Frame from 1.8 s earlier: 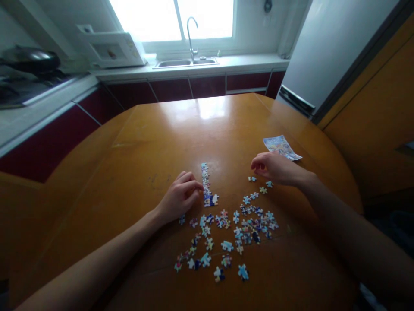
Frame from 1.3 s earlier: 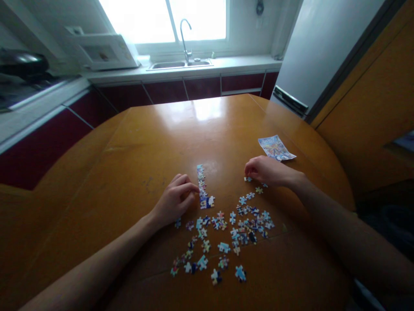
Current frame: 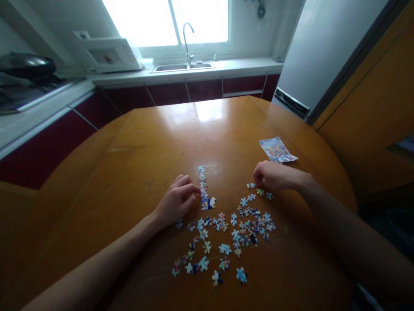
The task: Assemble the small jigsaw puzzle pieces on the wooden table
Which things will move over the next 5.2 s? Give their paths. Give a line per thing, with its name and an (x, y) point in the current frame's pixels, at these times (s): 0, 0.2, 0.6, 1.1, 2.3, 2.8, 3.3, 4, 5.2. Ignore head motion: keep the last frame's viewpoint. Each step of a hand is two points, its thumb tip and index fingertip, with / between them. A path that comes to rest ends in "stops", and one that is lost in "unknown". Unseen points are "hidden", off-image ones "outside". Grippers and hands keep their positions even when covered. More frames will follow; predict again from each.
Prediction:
left hand: (195, 191)/(201, 196) (196, 192)/(200, 197) (195, 192)/(201, 197) (195, 193)/(202, 196) (195, 193)/(202, 196) (195, 194)/(202, 197) (195, 195)/(202, 198) (194, 196)/(200, 199) (200, 205)/(210, 204)
right hand: (269, 183)/(262, 189) (269, 186)/(263, 194) (241, 178)/(230, 180) (238, 181)/(227, 182) (235, 179)/(228, 181) (235, 179)/(228, 182) (235, 179)/(228, 182) (236, 177)/(228, 179) (220, 210)/(215, 209)

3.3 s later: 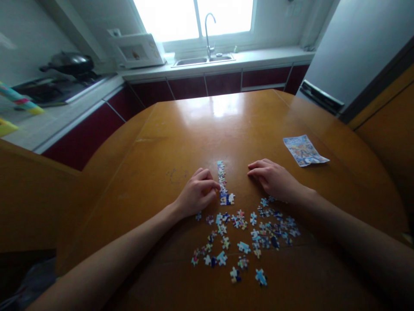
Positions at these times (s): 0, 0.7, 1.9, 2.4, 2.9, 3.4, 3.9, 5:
dark blue and white puzzle piece: (226, 217) (226, 217) (226, 217) (226, 217) (227, 218) (244, 180) (240, 180) (228, 195)
left hand: (215, 188)/(221, 192) (214, 189)/(219, 193) (219, 199)/(229, 199) (215, 187)/(223, 185) (215, 188)/(225, 188) (216, 188)/(225, 189) (216, 187)/(224, 190) (227, 199)/(225, 192)
right hand: (256, 177)/(247, 178) (257, 174)/(248, 175) (239, 207)/(234, 205) (232, 210)/(229, 212) (228, 221)/(227, 219) (245, 180)/(241, 180) (240, 183)/(237, 178) (230, 200)/(230, 196)

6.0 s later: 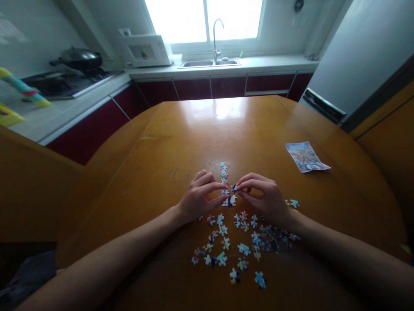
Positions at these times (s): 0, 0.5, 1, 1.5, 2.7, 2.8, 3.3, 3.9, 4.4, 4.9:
left hand: (227, 196)/(228, 188) (228, 198)/(225, 200) (227, 200)/(225, 201) (224, 192)/(226, 194) (221, 193)/(228, 191) (221, 193)/(230, 191) (222, 192)/(230, 191) (217, 192)/(226, 193) (221, 195)/(230, 193) (219, 187)/(227, 188)

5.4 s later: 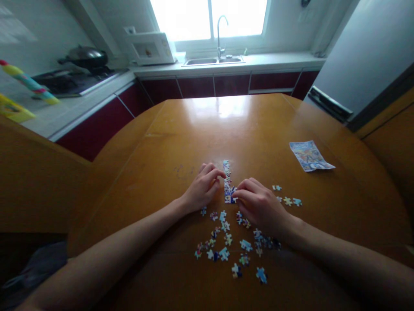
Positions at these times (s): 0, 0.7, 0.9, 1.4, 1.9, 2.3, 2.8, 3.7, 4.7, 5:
right hand: (238, 201)/(234, 204) (266, 170)/(261, 171) (268, 170)/(261, 170) (266, 171)/(264, 176) (266, 171)/(264, 176) (266, 171)/(264, 175) (266, 171)/(263, 175) (269, 165)/(262, 167) stops

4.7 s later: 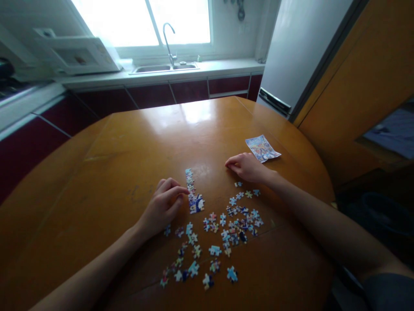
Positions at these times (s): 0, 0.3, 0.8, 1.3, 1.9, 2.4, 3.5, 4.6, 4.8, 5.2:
left hand: (182, 195)/(188, 196) (182, 194)/(189, 196) (181, 194)/(189, 196) (177, 192)/(185, 192) (177, 192)/(185, 193) (177, 193)/(185, 193) (184, 205)/(198, 199) (179, 199)/(190, 195) stops
right hand: (229, 166)/(224, 168) (229, 166)/(225, 169) (230, 170)/(225, 172) (231, 171)/(226, 173) (230, 174)/(227, 175) (233, 179)/(229, 182) (231, 177)/(227, 179) (231, 176)/(229, 179) (230, 176)/(227, 178) (213, 212)/(210, 218)

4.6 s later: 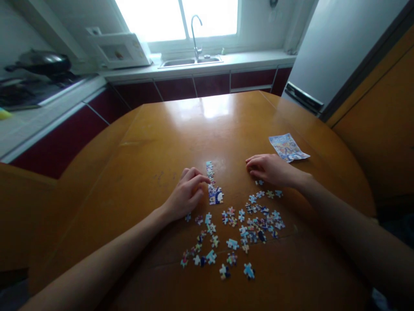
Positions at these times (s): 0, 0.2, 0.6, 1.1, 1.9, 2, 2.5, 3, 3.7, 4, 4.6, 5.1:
right hand: (252, 172)/(250, 175) (251, 171)/(247, 174) (232, 205)/(229, 211) (252, 178)/(246, 180) (269, 206)/(269, 208) (269, 206)/(269, 209) (270, 208)/(270, 205) (270, 205)/(273, 208) (269, 230)/(271, 237) (269, 224)/(268, 232) (273, 217)/(275, 221) (272, 212)/(267, 212)

